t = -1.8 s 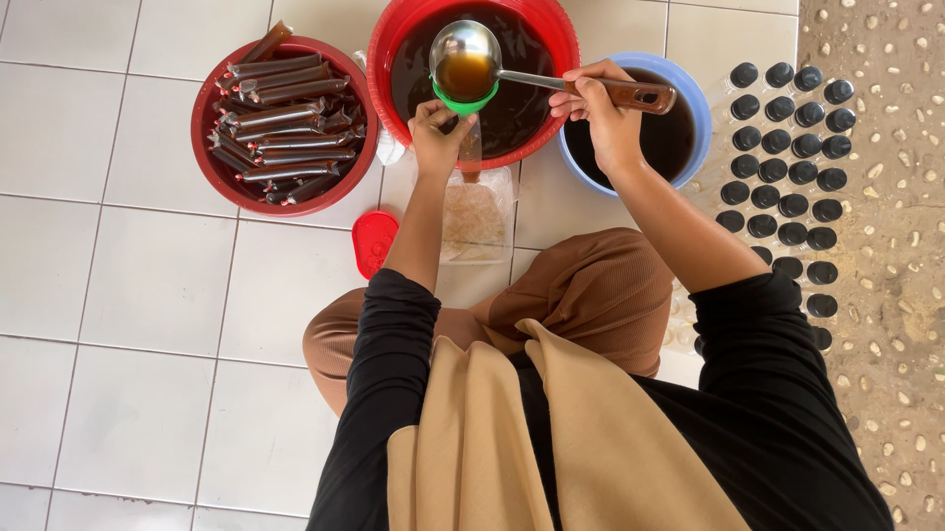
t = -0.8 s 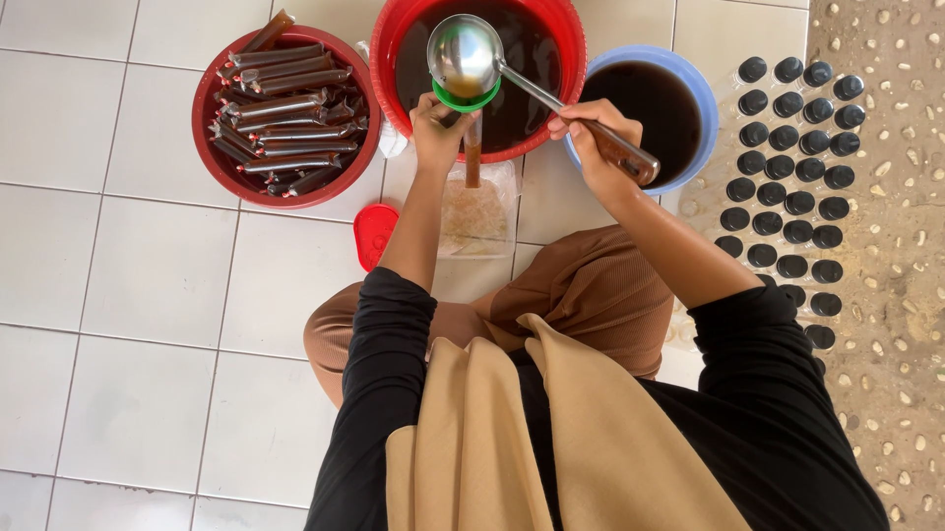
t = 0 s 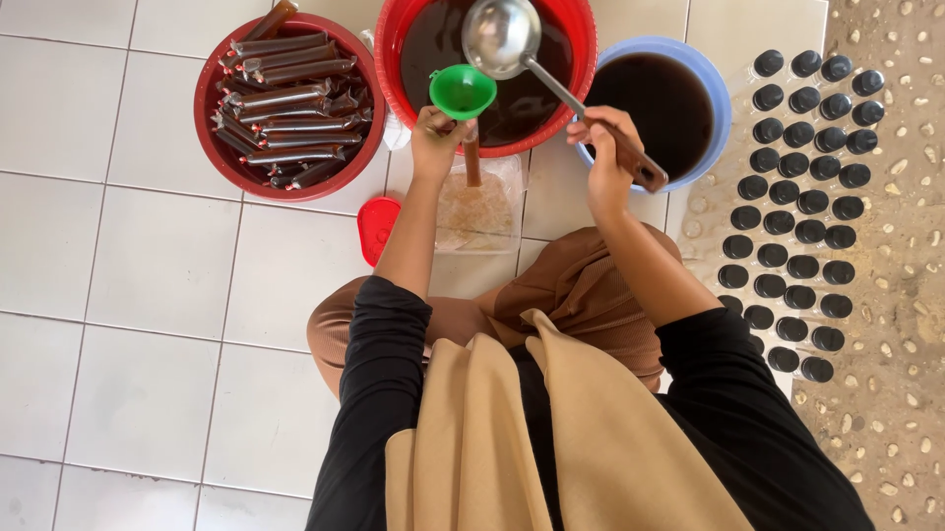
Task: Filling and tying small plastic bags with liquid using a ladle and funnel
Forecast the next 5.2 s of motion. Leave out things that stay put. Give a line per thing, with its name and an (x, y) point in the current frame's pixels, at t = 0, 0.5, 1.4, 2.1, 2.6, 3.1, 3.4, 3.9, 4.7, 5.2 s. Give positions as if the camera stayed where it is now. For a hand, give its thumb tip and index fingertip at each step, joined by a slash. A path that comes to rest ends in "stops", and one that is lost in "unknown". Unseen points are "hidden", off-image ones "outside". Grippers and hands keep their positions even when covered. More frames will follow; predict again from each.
steel ladle with wooden handle: (502, 37) (508, 116) (526, 119) stops
green plastic funnel: (462, 93) (447, 108) (457, 135) (477, 197) (486, 224) stops
narrow clear plastic bag: (472, 159) (462, 160) (458, 174) (430, 183) (335, 200) (324, 203) (330, 208) (332, 210) (340, 215) (343, 220)
left hand: (471, 124)/(465, 115) (461, 141)/(453, 129) (464, 164)/(454, 159) (433, 169)/(435, 161) (337, 186)/(337, 185) (326, 192)/(326, 190) (329, 191)/(328, 187) (332, 192)/(331, 190) (337, 198)/(335, 196) (350, 207)/(349, 205)
right hand: (599, 123)/(585, 116) (537, 187)/(539, 178) (494, 176)/(488, 125) (480, 216)/(481, 187) (403, 232)/(399, 229) (402, 228)/(401, 236) (400, 226)/(398, 235) (392, 228)/(393, 227) (379, 210)/(378, 205) (389, 206)/(385, 198)

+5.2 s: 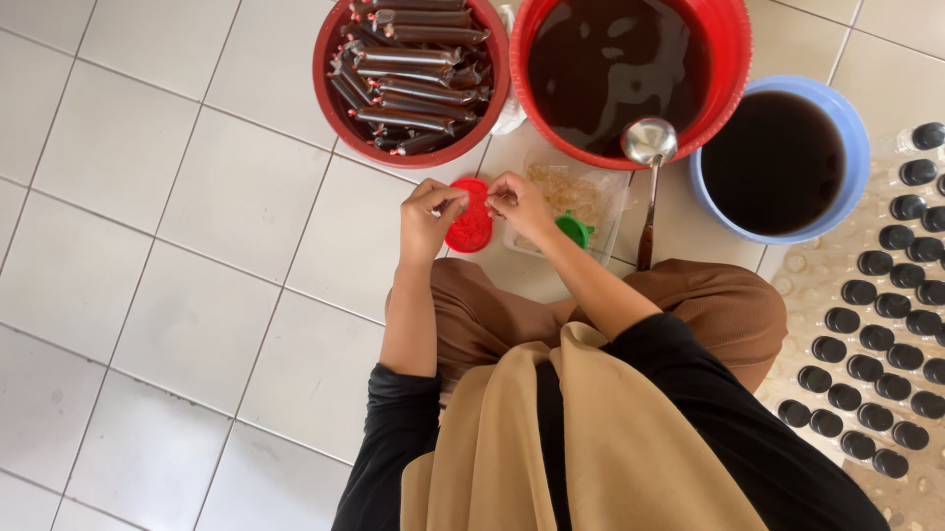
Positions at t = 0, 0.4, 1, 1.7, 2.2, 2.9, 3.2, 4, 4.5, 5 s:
narrow clear plastic bag: (456, 209) (519, 227) (624, 225) (615, 205) (614, 216) (606, 202) (587, 180) (597, 184) (631, 209) (627, 172)
small red rubber band: (481, 204) (526, 206) (631, 204) (655, 178) (633, 180) (639, 174) (627, 163) (636, 167) (641, 173) hidden
left hand: (467, 198)/(467, 196) (524, 201)/(526, 201) (626, 218)/(621, 214) (619, 185)/(624, 151) (634, 197)/(634, 196) (618, 168)/(610, 171) (588, 141)/(581, 143) (599, 142)/(589, 143) (633, 166)/(629, 178) (553, 162)/(556, 159)
right hand: (490, 200)/(488, 191) (522, 213)/(521, 204) (632, 204)/(633, 198) (660, 190)/(673, 178) (637, 173)/(649, 170) (675, 162)/(684, 176) (697, 156)/(691, 170) (707, 160)/(701, 173) (625, 180)/(629, 183) (644, 142)/(639, 149)

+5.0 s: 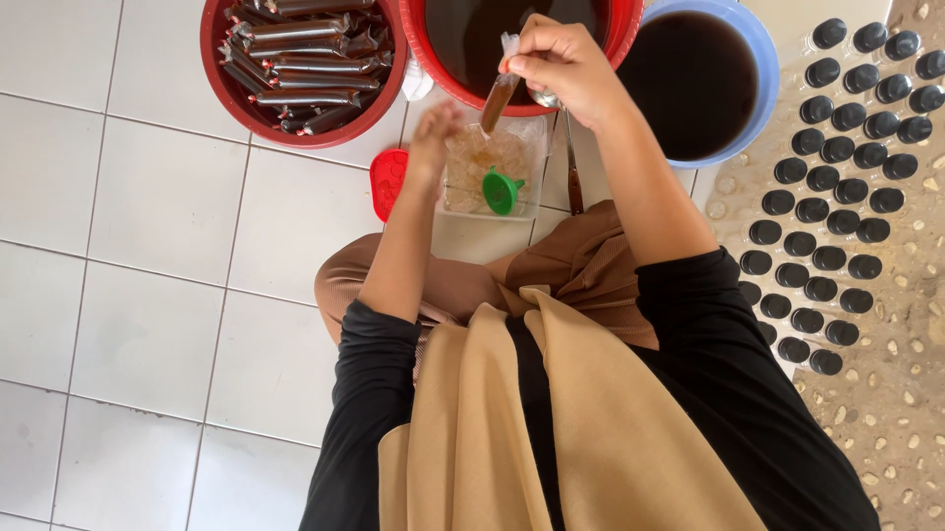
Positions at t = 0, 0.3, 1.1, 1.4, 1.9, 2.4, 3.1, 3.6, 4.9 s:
narrow clear plastic bag: (498, 97) (523, 93) (525, 86) (528, 86) (527, 87) (530, 87) (529, 88) (524, 89) (521, 94)
left hand: (444, 105)/(454, 103) (498, 143)/(502, 126) (503, 136)/(503, 131) (500, 138)/(500, 130) (497, 142)/(499, 134) (500, 146)/(501, 133) (497, 142)/(501, 134) (494, 137)/(502, 130) (489, 138)/(494, 140)
right hand: (508, 64)/(503, 71) (538, 44)/(537, 53) (552, 17)/(551, 23) (559, 18)/(561, 18) (560, 23)/(566, 21) (564, 21)/(590, 23) (565, 23)/(594, 27) (553, 25)/(553, 26) (553, 29)/(554, 30)

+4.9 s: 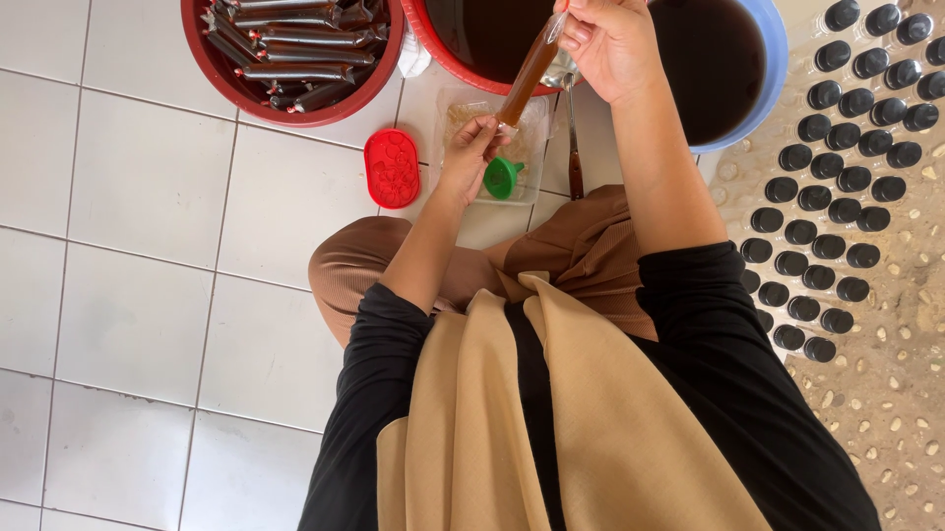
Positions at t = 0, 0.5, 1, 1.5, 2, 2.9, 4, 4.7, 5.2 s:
narrow clear plastic bag: (529, 75) (527, 79) (525, 86) (522, 79) (520, 83) (521, 78) (510, 105) (518, 100) (519, 92)
left hand: (492, 121)/(498, 123) (505, 130)/(506, 118) (510, 144)/(509, 146) (506, 146)/(507, 146) (507, 144)/(509, 144) (514, 124)/(518, 122) (501, 151)/(497, 156) (512, 144)/(494, 129) (520, 148)/(496, 126)
right hand: (568, 6)/(568, 8) (552, 19)/(558, 18) outside outside/(536, 7) (537, 22)/(537, 33) (525, 23)/(533, 39) (528, 143)/(522, 149) (536, 132)/(529, 141) (526, 139)/(524, 141)

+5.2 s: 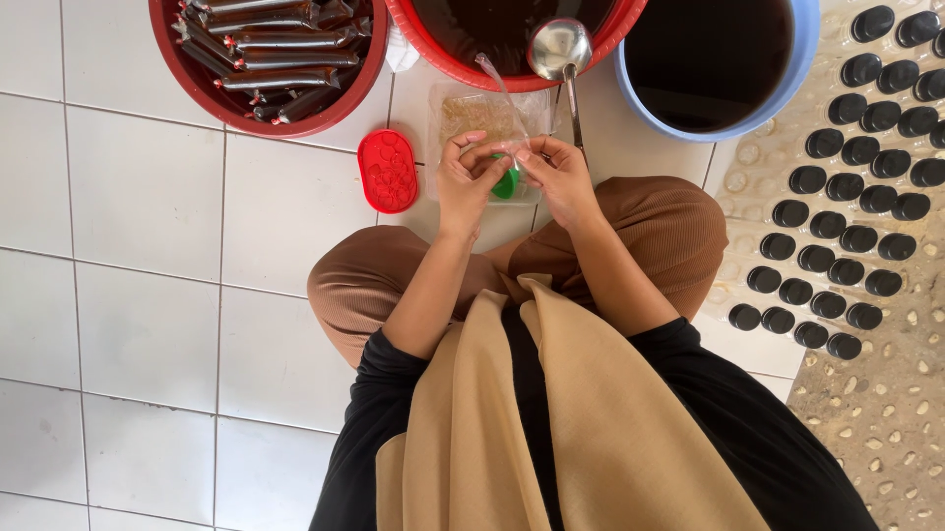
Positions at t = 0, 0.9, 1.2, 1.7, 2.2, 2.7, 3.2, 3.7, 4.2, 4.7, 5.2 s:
narrow clear plastic bag: (506, 100) (509, 115) (520, 118) (517, 111) (515, 111) (536, 77) (516, 106) (485, 164) (459, 190) (381, 176) (380, 175)
left hand: (511, 159)/(484, 136) (511, 140)/(486, 132) (511, 141)/(490, 132) (513, 135)/(485, 120) (488, 125)/(487, 118) (512, 85)/(514, 78) (470, 129)/(469, 135) (497, 166)/(497, 168) (457, 193)/(459, 190) (375, 184)/(369, 181) (423, 175)/(416, 161)
right hand: (516, 151)/(515, 153) (528, 136)/(525, 141) (532, 137)/(529, 142) (525, 132)/(523, 134) (530, 122)/(528, 127) (559, 57)/(558, 76) (555, 134)/(541, 137) (498, 184)/(488, 172) (485, 220)/(467, 213) (500, 202)/(488, 196) (523, 176)/(516, 163)

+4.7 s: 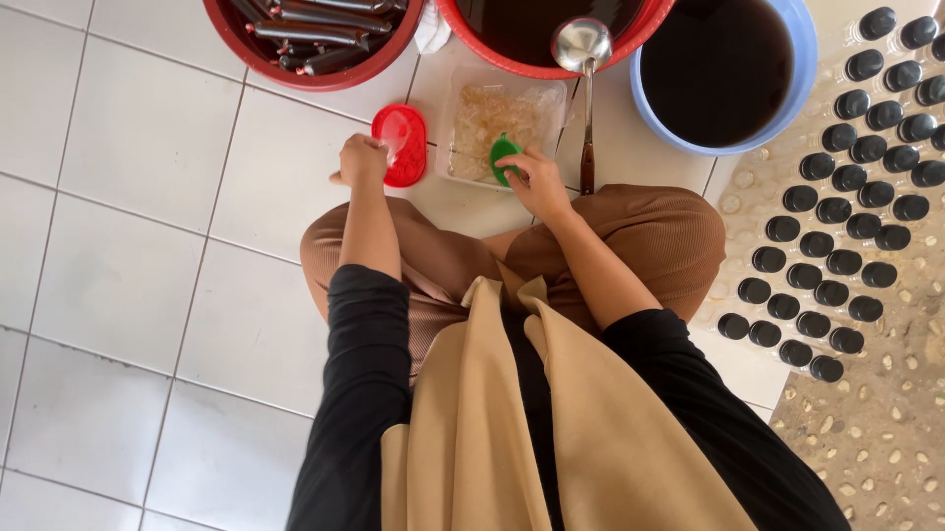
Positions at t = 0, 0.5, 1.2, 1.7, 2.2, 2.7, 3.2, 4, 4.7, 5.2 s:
green plastic funnel: (505, 158) (509, 160) (512, 153) (524, 125) (524, 97) (518, 121) (524, 107) (535, 59) (517, 74) (494, 83)
narrow clear plastic bag: hidden hidden hidden (505, 166) (514, 141) (506, 130) (502, 99) (497, 112) (496, 122) (484, 128)
left hand: (384, 150)/(379, 147) (433, 146)/(428, 132) (484, 169)/(489, 153) (479, 150)/(486, 151) (489, 124)/(489, 118) (499, 102)/(499, 103) (493, 90)/(479, 66) (503, 107)/(488, 73) (507, 104)/(499, 94) (493, 88)/(489, 90)
right hand: (507, 174)/(496, 164) (532, 154)/(527, 139) (533, 158)/(524, 155) (535, 149)/(535, 140) (530, 119)/(535, 109) (517, 144)/(520, 135) (530, 125)/(535, 116) (553, 72)/(555, 77) (522, 100)/(527, 95) (574, 71)/(575, 56)

